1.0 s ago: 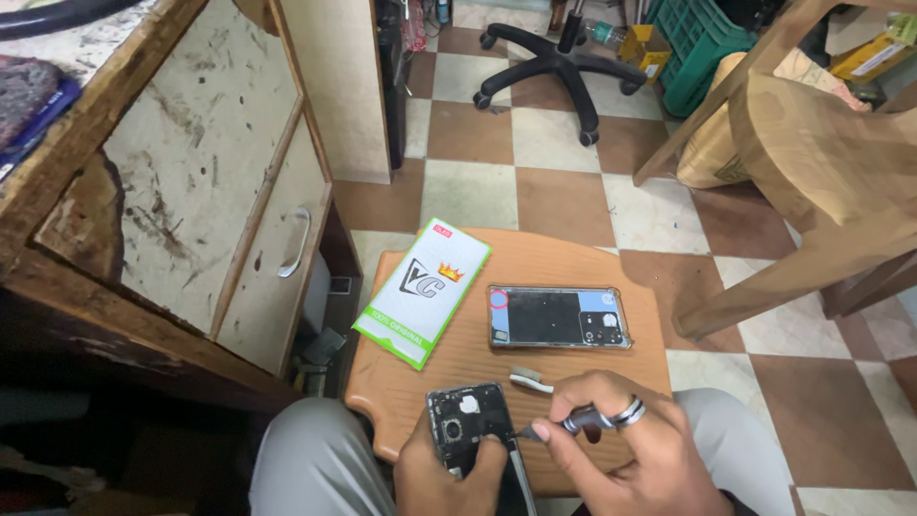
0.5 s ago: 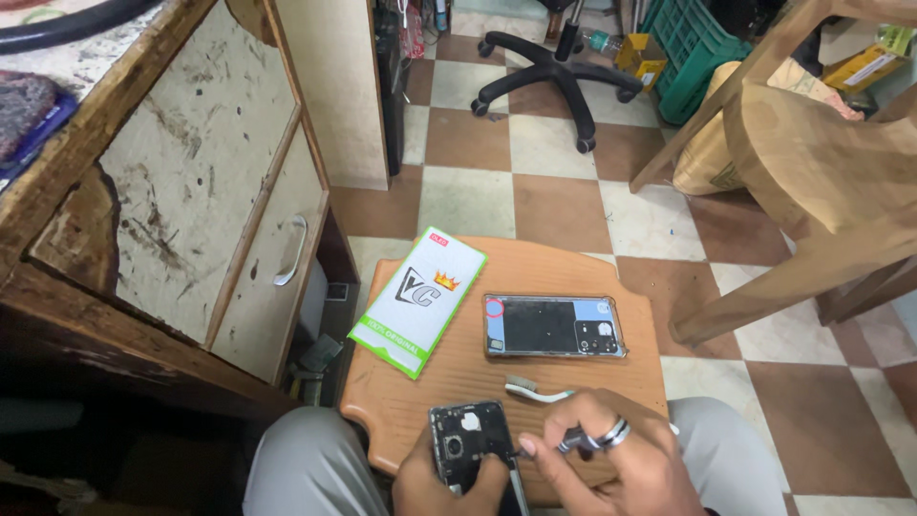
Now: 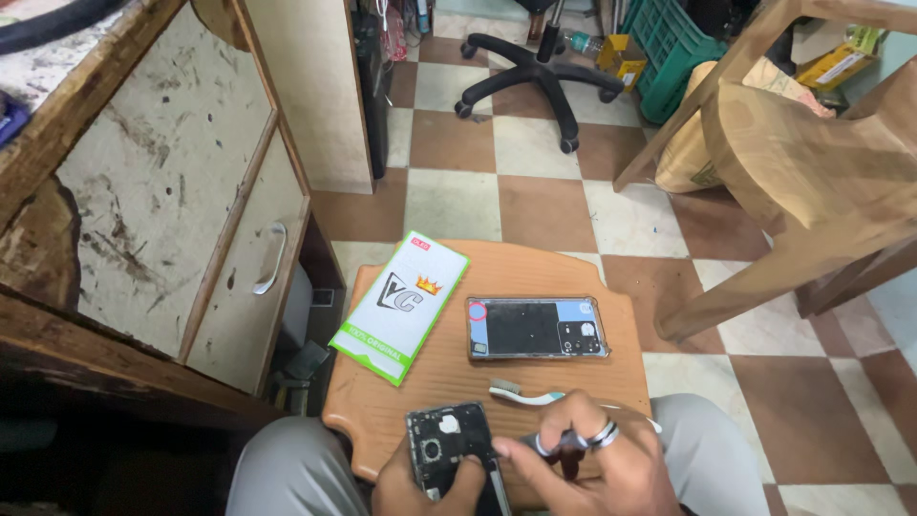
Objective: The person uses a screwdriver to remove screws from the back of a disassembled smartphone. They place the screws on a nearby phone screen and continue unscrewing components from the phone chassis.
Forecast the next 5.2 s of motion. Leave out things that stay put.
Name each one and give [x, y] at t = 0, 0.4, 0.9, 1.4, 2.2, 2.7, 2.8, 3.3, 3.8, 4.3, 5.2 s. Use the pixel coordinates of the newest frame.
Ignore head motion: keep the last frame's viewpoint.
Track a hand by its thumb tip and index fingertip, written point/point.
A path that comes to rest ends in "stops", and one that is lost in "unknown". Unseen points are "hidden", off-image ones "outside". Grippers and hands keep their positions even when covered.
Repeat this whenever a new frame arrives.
black disassembled smartphone chassis: [457, 466] [455, 462] [465, 465] [467, 465] [472, 467] [473, 466] [473, 468] [471, 466] [475, 466] stops
grey precision screwdriver: [556, 444] [592, 327] [578, 329] [577, 324] [607, 311] [597, 307] [606, 302] [591, 309] [591, 299] [579, 271] [571, 296]
left hand: [471, 456]/[455, 414] [464, 448]/[457, 418] [466, 448]/[467, 415] [469, 451]/[472, 418] [475, 449]/[477, 419] stops
right hand: [506, 450]/[552, 443] [581, 326]/[603, 320] [576, 333]/[592, 328] [577, 329]/[594, 322] [585, 320]/[599, 305] [574, 320]/[582, 307] [580, 312]/[590, 299] [575, 316]/[574, 311] [570, 313]/[577, 296] [562, 290]/[569, 279] [551, 307]/[556, 298]

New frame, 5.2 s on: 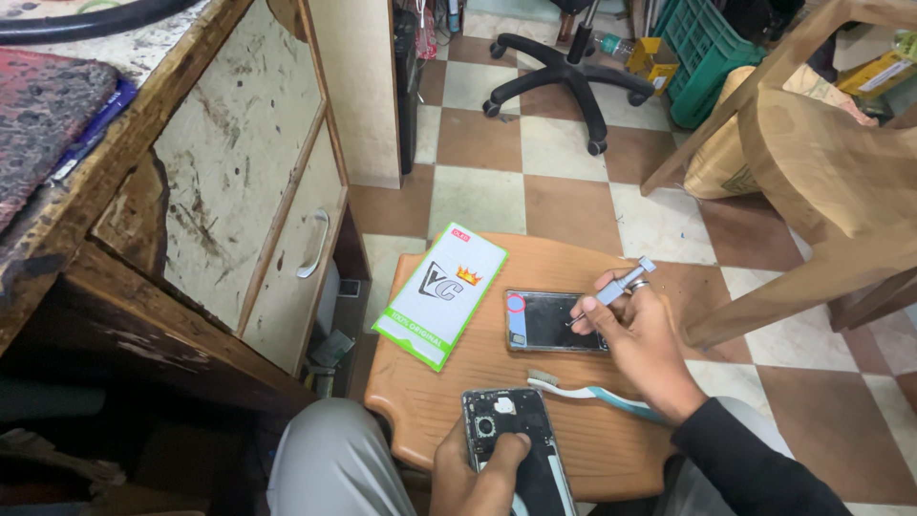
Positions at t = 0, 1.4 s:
grey precision screwdriver: [612, 291] [554, 317]
right hand: [591, 301]/[595, 292] [564, 333]/[565, 320]

